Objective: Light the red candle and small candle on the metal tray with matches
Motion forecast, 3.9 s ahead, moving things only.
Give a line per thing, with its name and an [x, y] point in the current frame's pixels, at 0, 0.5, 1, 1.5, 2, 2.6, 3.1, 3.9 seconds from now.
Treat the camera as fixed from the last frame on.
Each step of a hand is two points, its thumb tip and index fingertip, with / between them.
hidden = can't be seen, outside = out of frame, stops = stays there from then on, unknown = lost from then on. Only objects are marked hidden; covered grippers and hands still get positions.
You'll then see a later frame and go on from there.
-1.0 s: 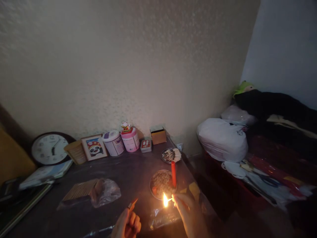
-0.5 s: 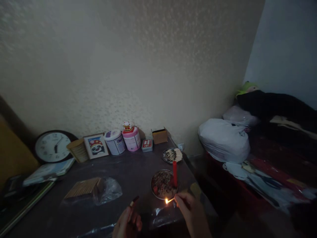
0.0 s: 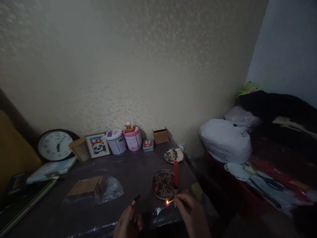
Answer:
wooden matchstick: [171, 201] [171, 201] [170, 201] [168, 202] [164, 193] [162, 184] stops
left hand: [131, 204]/[138, 205] [130, 203]/[138, 199] [130, 203]/[139, 198] [130, 204]/[138, 197] [128, 203]/[137, 197] [127, 203]/[135, 199] [125, 204]/[133, 202] [124, 202]/[133, 199]
right hand: [175, 198]/[174, 200] [175, 198]/[172, 200] [175, 198]/[172, 198] [173, 200]/[170, 200] [170, 194]/[167, 194] [167, 184]/[164, 185] [165, 182]/[163, 186] [164, 183]/[162, 189]

